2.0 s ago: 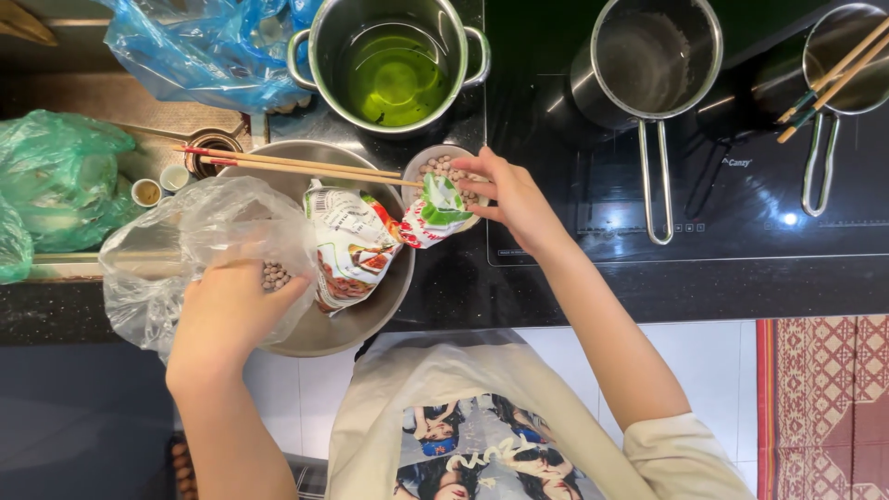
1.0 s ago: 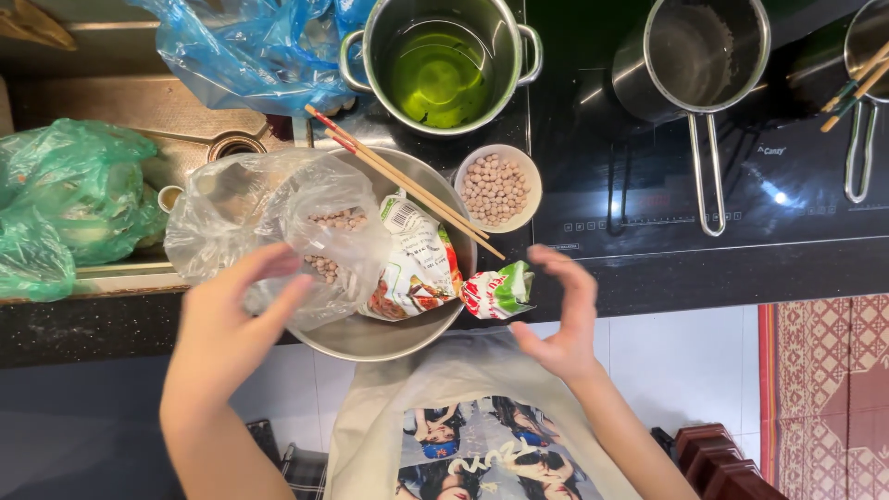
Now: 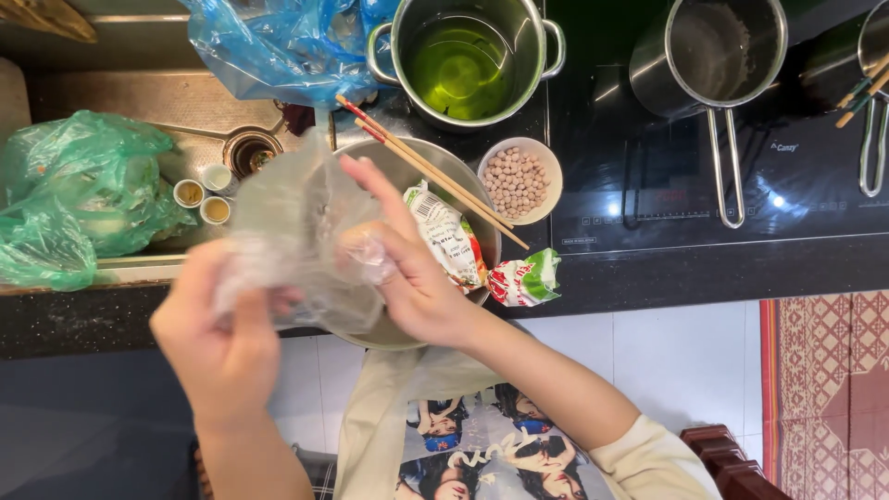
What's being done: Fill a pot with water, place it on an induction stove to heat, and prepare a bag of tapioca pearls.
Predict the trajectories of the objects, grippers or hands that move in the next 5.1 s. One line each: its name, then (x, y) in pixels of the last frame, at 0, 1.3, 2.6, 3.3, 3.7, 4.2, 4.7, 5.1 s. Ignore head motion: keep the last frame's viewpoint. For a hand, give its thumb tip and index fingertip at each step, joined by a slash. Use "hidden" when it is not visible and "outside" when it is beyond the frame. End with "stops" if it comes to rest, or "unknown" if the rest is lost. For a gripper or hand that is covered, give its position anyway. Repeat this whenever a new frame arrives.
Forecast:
clear plastic bag of tapioca pearls: (303, 239) (297, 189) (331, 176) (338, 183) (302, 175) (365, 216) (357, 144) (284, 180)
left hand: (241, 268)/(243, 245) (364, 180)/(402, 185) (301, 153)/(351, 229) (328, 249)/(346, 260) (337, 198)/(352, 242) (278, 203)/(350, 224) (363, 204)/(374, 201) (261, 156)/(63, 114)
right hand: (363, 253)/(342, 254) (407, 200)/(379, 204) (460, 249)/(455, 189) (462, 185)/(405, 183) (418, 354)/(436, 301) (382, 331)/(357, 264) (399, 337)/(425, 208) (359, 265)/(355, 267)

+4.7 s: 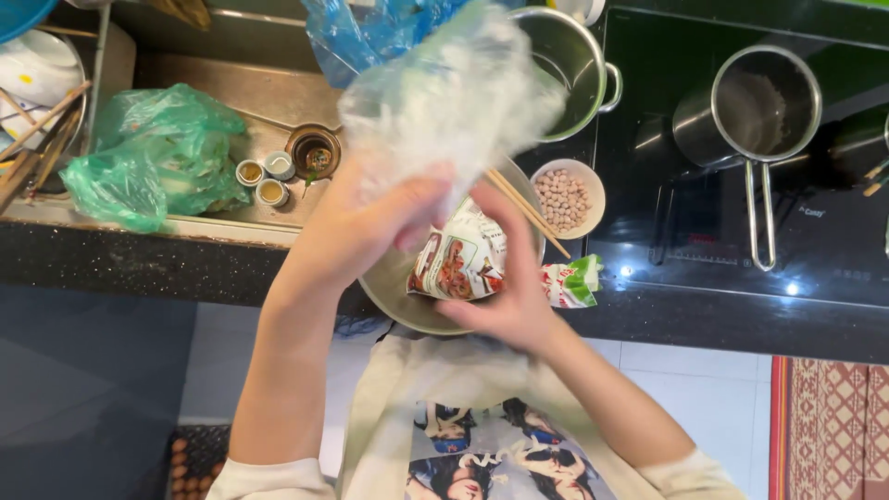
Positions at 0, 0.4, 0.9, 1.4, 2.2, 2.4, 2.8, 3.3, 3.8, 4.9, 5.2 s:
clear plastic bag of tapioca pearls: (438, 132) (360, 160) (428, 175) (432, 293) (430, 277) (438, 297) (452, 294) (468, 264) (454, 248) (461, 303) (469, 275)
left hand: (441, 178)/(447, 179) (354, 132)/(233, 70) (466, 322)/(472, 306) (406, 320)/(405, 314) (423, 259)/(467, 290) (445, 214)/(476, 268) (436, 225)/(454, 256) (464, 248)/(497, 254) (444, 205)/(437, 271) (498, 265)/(480, 303) (495, 237)/(503, 263)
right hand: (443, 306)/(477, 199) (410, 244)/(403, 247) (468, 228)/(464, 248) (516, 242)/(503, 257) (483, 245)/(474, 255) (478, 255)/(461, 251) (462, 306)/(471, 253) (439, 309)/(495, 243) (473, 316)/(469, 297) (454, 243)/(463, 205) (504, 208)/(480, 217)

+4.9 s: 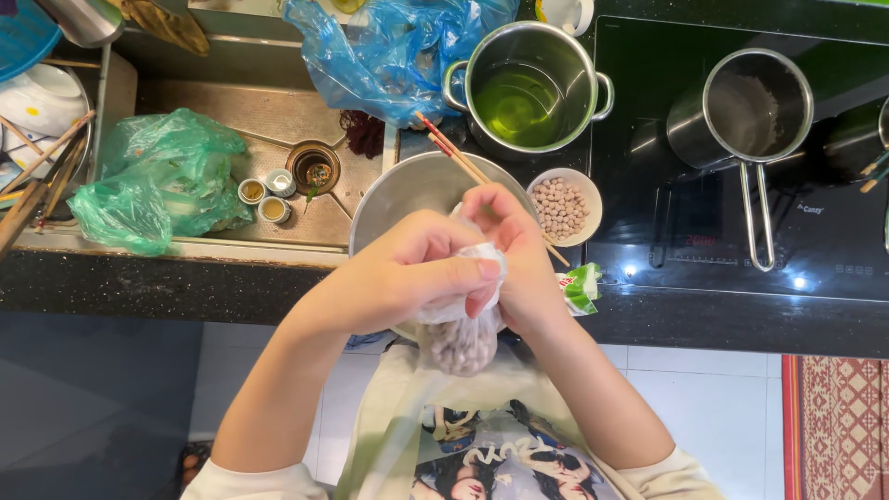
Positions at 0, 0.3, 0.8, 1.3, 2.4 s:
clear plastic bag of tapioca pearls: (461, 312) (469, 284) (485, 266) (524, 264) (519, 243)
left hand: (496, 274)/(480, 313) (494, 245)/(503, 271) (502, 227)/(504, 199) (543, 311)/(557, 244) (530, 184)/(531, 178)
right hand: (454, 252)/(463, 213) (504, 216)/(481, 225) (521, 274)/(510, 221) (554, 245)/(549, 198) (515, 261)/(512, 233)

